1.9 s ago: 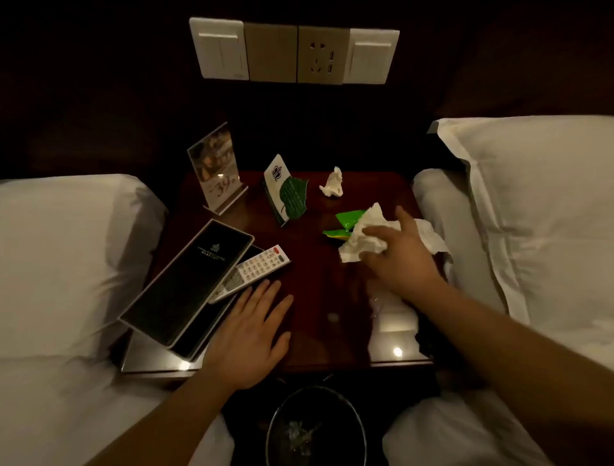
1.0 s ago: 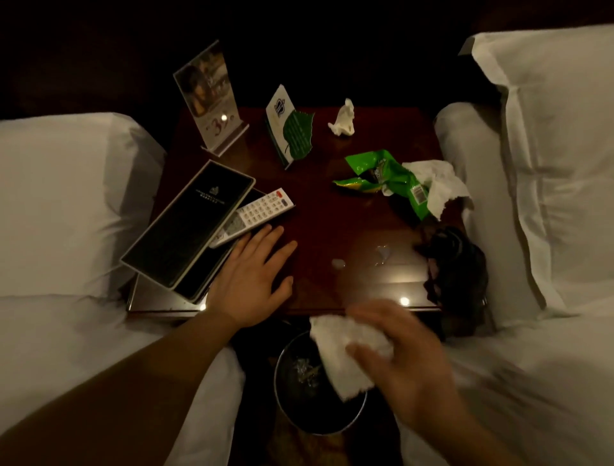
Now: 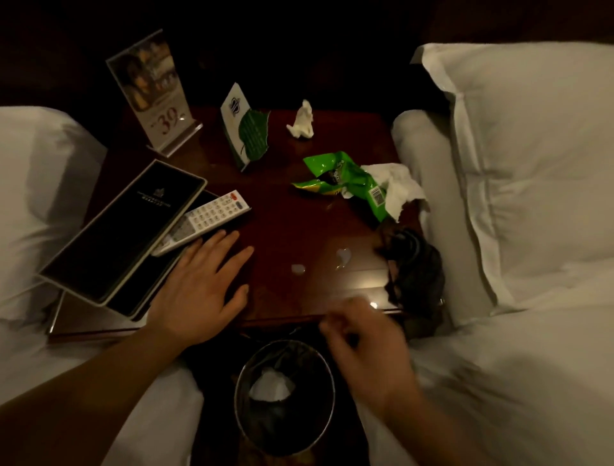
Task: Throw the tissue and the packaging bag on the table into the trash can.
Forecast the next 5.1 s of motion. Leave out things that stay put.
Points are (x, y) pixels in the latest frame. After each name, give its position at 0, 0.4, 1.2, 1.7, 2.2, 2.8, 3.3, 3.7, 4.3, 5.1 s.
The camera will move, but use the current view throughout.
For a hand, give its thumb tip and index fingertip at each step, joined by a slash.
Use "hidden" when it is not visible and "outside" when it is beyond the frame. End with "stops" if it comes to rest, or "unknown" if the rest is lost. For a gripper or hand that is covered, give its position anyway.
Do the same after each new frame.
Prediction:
green packaging bag: (345, 179) (333, 174) (301, 267) (282, 389) (263, 383) stops
white tissue: (397, 186) (397, 186) (397, 186) (397, 186) (397, 186) (381, 182) (342, 195) (299, 315) (278, 382) (276, 378)
right hand: (323, 328)/(318, 312) (345, 174)/(362, 169) (327, 271)/(323, 274) (302, 383)/(301, 382) (316, 352)/(309, 339) (384, 205)/(386, 173) (354, 188)/(358, 189) (328, 323)/(319, 320) (295, 397)/(284, 379) (294, 211)/(293, 188)

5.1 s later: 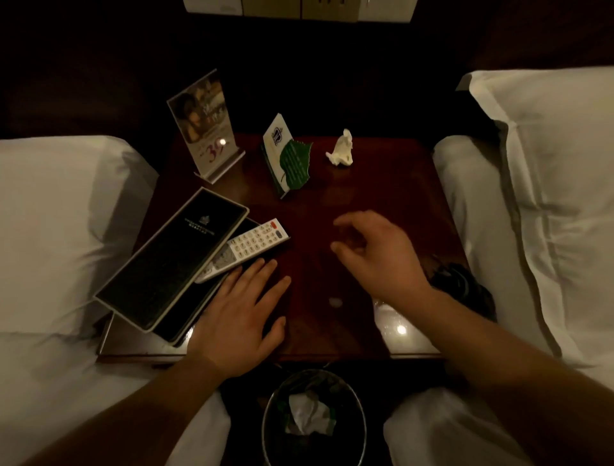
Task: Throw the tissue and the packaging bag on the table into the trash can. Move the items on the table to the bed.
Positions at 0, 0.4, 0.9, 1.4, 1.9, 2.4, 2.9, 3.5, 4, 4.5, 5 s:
small crumpled white tissue: (342, 150) (342, 150) (337, 150) (354, 199) (319, 405) (314, 422) hidden hidden hidden hidden hidden
black folders with white remote control: (180, 261) (180, 261) (180, 261) (180, 261) (180, 261) (180, 261) (180, 261) (180, 261) (190, 254) (192, 276) (121, 360)
white card with green leaf: (286, 158) (286, 158) (286, 158) (286, 158) (286, 158) (286, 158) (286, 158) (286, 158) (286, 154) (307, 172) (262, 199)
left hand: (282, 318)/(284, 278) (283, 318)/(286, 277) (282, 322)/(285, 280) (281, 318)/(284, 278) (281, 317)/(284, 279) (280, 316)/(282, 278) (280, 316)/(284, 278) (283, 314)/(289, 273) (212, 259)/(158, 222) (222, 274)/(205, 263) (143, 349)/(131, 339)
right hand: (335, 244)/(335, 220) (324, 176)/(330, 145) (331, 170)/(333, 142) (349, 211)/(352, 199) (316, 419)/(313, 410) (319, 433)/(306, 415) (304, 343)/(292, 322) (311, 276)/(307, 257) (294, 163)/(313, 159) (331, 177)/(330, 182) (299, 200)/(298, 210)

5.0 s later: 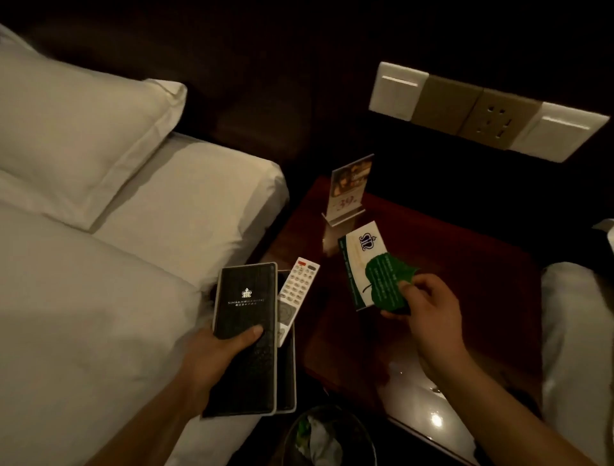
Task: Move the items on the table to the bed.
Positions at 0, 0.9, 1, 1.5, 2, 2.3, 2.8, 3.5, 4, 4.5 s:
black folders with white remote control: (249, 338) outside outside outside outside outside outside outside stops
white card with green leaf: (375, 270) (68, 332) (13, 348) outside outside outside outside outside stops
left hand: (261, 337)/(252, 324) outside outside outside outside outside outside outside outside (40, 302)/(21, 246)
right hand: (403, 282)/(399, 289) (85, 330)/(85, 340) (28, 344)/(28, 355) outside outside outside outside outside outside (139, 286)/(147, 253)

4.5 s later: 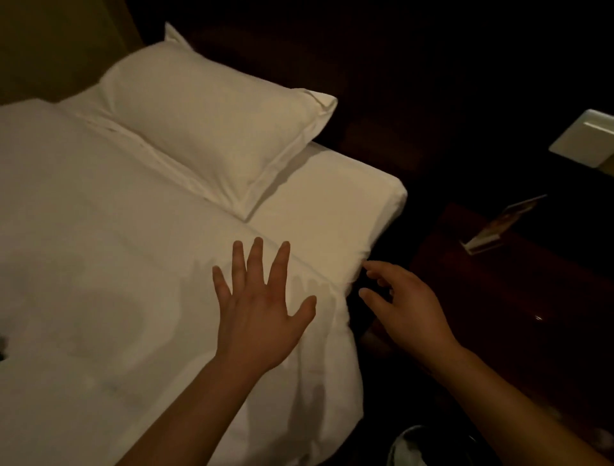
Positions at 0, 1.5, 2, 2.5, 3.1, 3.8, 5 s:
acrylic price sign stand: (499, 228) (506, 231) (474, 259) (264, 341) outside outside outside
left hand: (311, 294)/(283, 241) (442, 307)/(426, 277) (438, 290)/(412, 247) (254, 354)/(266, 353) outside outside (202, 324)/(173, 288)
right hand: (362, 290)/(364, 261) (517, 222)/(512, 215) (469, 245)/(468, 237) (277, 302)/(268, 279) (33, 415)/(23, 387) (53, 463)/(46, 410) (206, 331)/(206, 291)

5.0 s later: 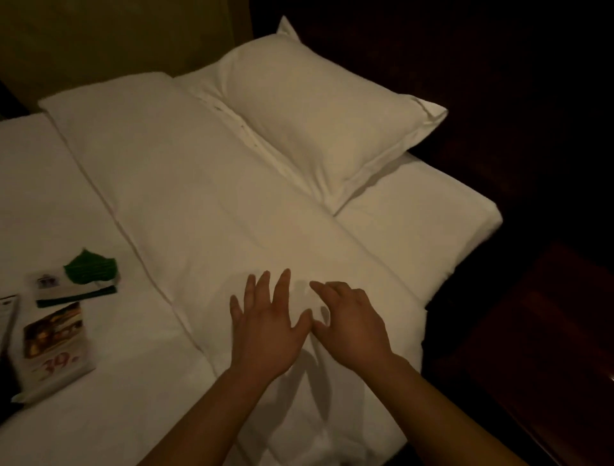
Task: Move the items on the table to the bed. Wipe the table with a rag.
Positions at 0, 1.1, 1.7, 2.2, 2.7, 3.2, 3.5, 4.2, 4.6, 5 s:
left hand: (307, 306)/(283, 266) (579, 390)/(547, 353) (550, 382)/(534, 348) (541, 379)/(532, 345) (531, 380)/(525, 345) (535, 379)/(528, 344) (544, 383)/(535, 345) (543, 380)/(534, 345) stops
right hand: (309, 314)/(312, 276) outside outside outside outside outside outside outside outside outside

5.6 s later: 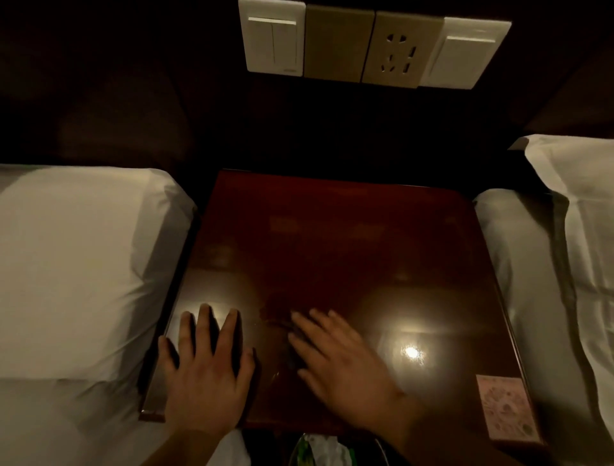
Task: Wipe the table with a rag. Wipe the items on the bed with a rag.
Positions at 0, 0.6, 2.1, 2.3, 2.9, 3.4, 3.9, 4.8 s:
dark rag: (297, 348) (218, 313) (233, 341) (196, 351) outside outside hidden hidden
left hand: (246, 353)/(230, 321) (233, 352)/(205, 315) (155, 397)/(156, 343) (115, 422)/(102, 366) outside outside unknown
right hand: (301, 369)/(296, 332) (223, 316)/(222, 289) (228, 346)/(229, 325) (184, 355)/(186, 332) outside outside unknown

